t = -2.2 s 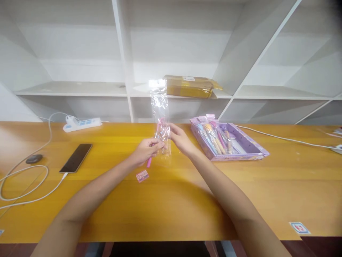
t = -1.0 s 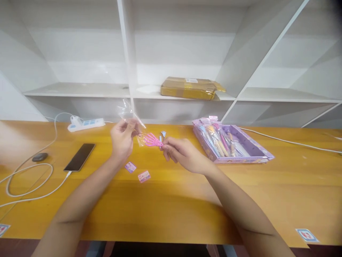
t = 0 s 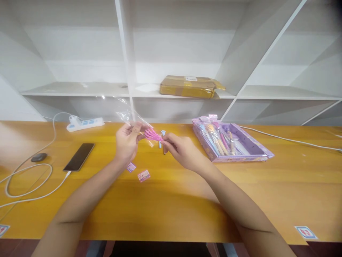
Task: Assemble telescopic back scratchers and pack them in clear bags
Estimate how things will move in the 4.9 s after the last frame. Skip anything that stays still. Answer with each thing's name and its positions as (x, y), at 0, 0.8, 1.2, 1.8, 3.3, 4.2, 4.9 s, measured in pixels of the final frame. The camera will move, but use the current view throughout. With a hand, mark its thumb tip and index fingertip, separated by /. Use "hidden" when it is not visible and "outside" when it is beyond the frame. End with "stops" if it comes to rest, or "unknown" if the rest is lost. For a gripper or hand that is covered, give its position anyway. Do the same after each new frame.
pink back scratcher: (166, 141) (171, 136) (165, 139) (148, 125) (149, 134) (151, 131) (157, 141)
clear plastic bag: (125, 113) (119, 108) (130, 114) (132, 118) (148, 134) (146, 129) (155, 138)
left hand: (141, 122)/(142, 127) (150, 127)/(149, 126) (156, 131)/(156, 131) (147, 123)/(147, 126) (159, 134)/(160, 142) (167, 150)/(167, 149) (162, 161)/(165, 159)
right hand: (162, 142)/(165, 148) (171, 136)/(173, 126) (162, 139)/(165, 130) (167, 140)/(171, 134) (167, 151)/(167, 153) (163, 144)/(167, 140) (156, 151)/(159, 148)

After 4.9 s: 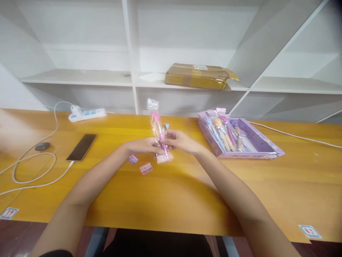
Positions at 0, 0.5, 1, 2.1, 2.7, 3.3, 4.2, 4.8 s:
pink back scratcher: (160, 134) (151, 157) (150, 164) (160, 174) (159, 176) (159, 180) (160, 178) (161, 174)
clear plastic bag: (158, 131) (151, 153) (150, 156) (161, 169) (161, 173) (161, 177) (162, 175) (162, 168)
pink label card: (146, 168) (146, 168) (145, 169) (167, 126) (165, 130) (162, 139) (163, 139) (162, 135)
left hand: (166, 155)/(168, 153) (152, 127)/(150, 126) (151, 121)/(148, 128) (163, 128)/(165, 135) (162, 128)/(166, 135) (162, 128)/(165, 135) (165, 137)/(168, 135) (166, 141)/(163, 141)
right hand: (160, 144)/(163, 142) (155, 171)/(154, 168) (146, 170)/(147, 169) (172, 127)/(175, 127) (170, 129)/(171, 129) (168, 137)/(163, 137) (168, 131)/(168, 132) (166, 139)/(166, 139)

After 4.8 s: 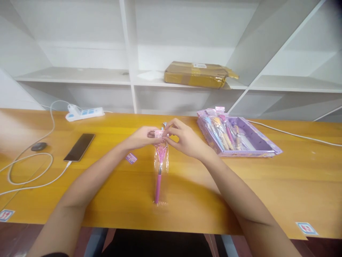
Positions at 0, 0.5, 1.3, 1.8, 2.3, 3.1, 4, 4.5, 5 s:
pink back scratcher: (160, 173) (161, 175) (190, 135) (218, 131) (232, 129) stops
clear plastic bag: (161, 168) (162, 169) (187, 129) (214, 127) (229, 125) stops
pink label card: (160, 134) (161, 135) (187, 103) hidden hidden hidden hidden hidden hidden
light blue handle grip: (164, 133) (164, 133) (164, 133) (164, 133) (164, 133) (164, 133) (151, 126) (159, 120) (158, 120)
telescopic metal rod with blue claw: (165, 130) (165, 130) (165, 130) (165, 130) (165, 130) (168, 140) (183, 117) (186, 120) (184, 121)
left hand: (165, 141)/(162, 140) (162, 142)/(161, 142) (151, 123)/(154, 120) (153, 128)/(156, 126) (152, 138)/(159, 135) (154, 142)/(156, 139) (143, 126)/(145, 128) (148, 121)/(150, 125) (148, 122)/(148, 124)
right hand: (165, 138)/(165, 138) (168, 138)/(166, 129) (179, 131)/(178, 129) unknown

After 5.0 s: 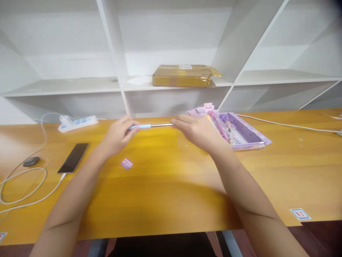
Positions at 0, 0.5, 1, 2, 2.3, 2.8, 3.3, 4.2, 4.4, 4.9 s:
light blue handle grip: (142, 126) (145, 132) (136, 131) (117, 128) (97, 123) (75, 117) (80, 121) (133, 137) stops
telescopic metal rod with blue claw: (166, 125) (165, 131) (162, 129) (156, 124) (159, 106) (160, 108) (158, 110) (150, 134) stops
left hand: (138, 127)/(139, 129) (145, 133)/(147, 134) (140, 131)/(142, 132) (136, 128)/(131, 130) (100, 112)/(97, 117) (92, 117)/(88, 121) (86, 122)/(88, 124) (133, 138)/(135, 141) stops
right hand: (178, 123)/(174, 126) (169, 131)/(169, 131) (173, 129)/(170, 133) (181, 123)/(173, 125) (218, 101)/(214, 104) (224, 105)/(223, 105) (223, 106)/(217, 106) (164, 133)/(157, 134) (160, 136)/(159, 136) (159, 138)/(162, 139)

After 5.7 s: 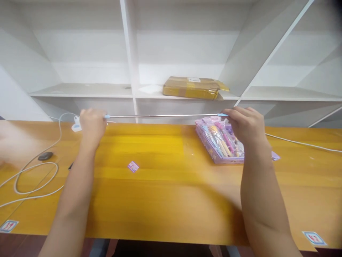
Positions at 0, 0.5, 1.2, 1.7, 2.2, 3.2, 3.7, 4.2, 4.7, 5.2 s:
light blue handle grip: (106, 116) (111, 118) (131, 127) (147, 141) (149, 142) (123, 124) (109, 121) (109, 122) (114, 123) (148, 140)
telescopic metal rod with blue claw: (168, 116) (170, 116) (168, 124) (160, 141) (162, 144) (172, 121) (184, 115) (183, 116) (177, 117) (162, 139)
left hand: (103, 118)/(108, 121) (107, 120)/(109, 123) (125, 129)/(125, 131) (140, 141)/(141, 144) (142, 143)/(143, 146) (118, 125)/(119, 128) (106, 123)/(107, 125) (107, 124)/(107, 126) (112, 125)/(113, 127) (144, 142)/(144, 145)
right hand: (226, 113)/(218, 115) (222, 116)/(217, 116) (205, 123)/(201, 122) (169, 143)/(171, 145) (167, 146)/(171, 147) (221, 118)/(212, 118) (251, 115)/(242, 112) (247, 116)/(241, 118) (233, 121)/(227, 117) (173, 140)/(173, 138)

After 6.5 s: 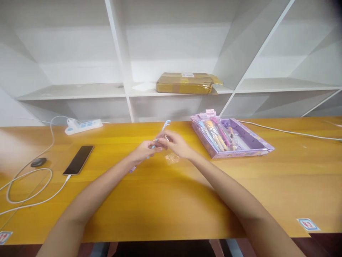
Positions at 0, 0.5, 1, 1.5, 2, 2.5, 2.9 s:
light blue handle grip: (153, 147) (154, 151) (195, 127) hidden hidden hidden hidden
telescopic metal rod with blue claw: (164, 128) (160, 127) (211, 112) (157, 134) stops
clear plastic bag: (171, 151) (170, 151) (162, 145) (132, 121) (139, 124) (138, 124) (141, 126)
left hand: (164, 148)/(162, 150) (167, 152)/(162, 153) (159, 146)/(155, 147) (138, 121)/(136, 125) (142, 124)/(139, 126) (139, 121)/(140, 125) (144, 125)/(144, 126)
right hand: (159, 139)/(156, 140) (156, 140)/(156, 137) (199, 112)/(201, 115) (169, 140)/(169, 148) (166, 139)/(168, 148) (167, 138)/(174, 148) (169, 137)/(175, 148)

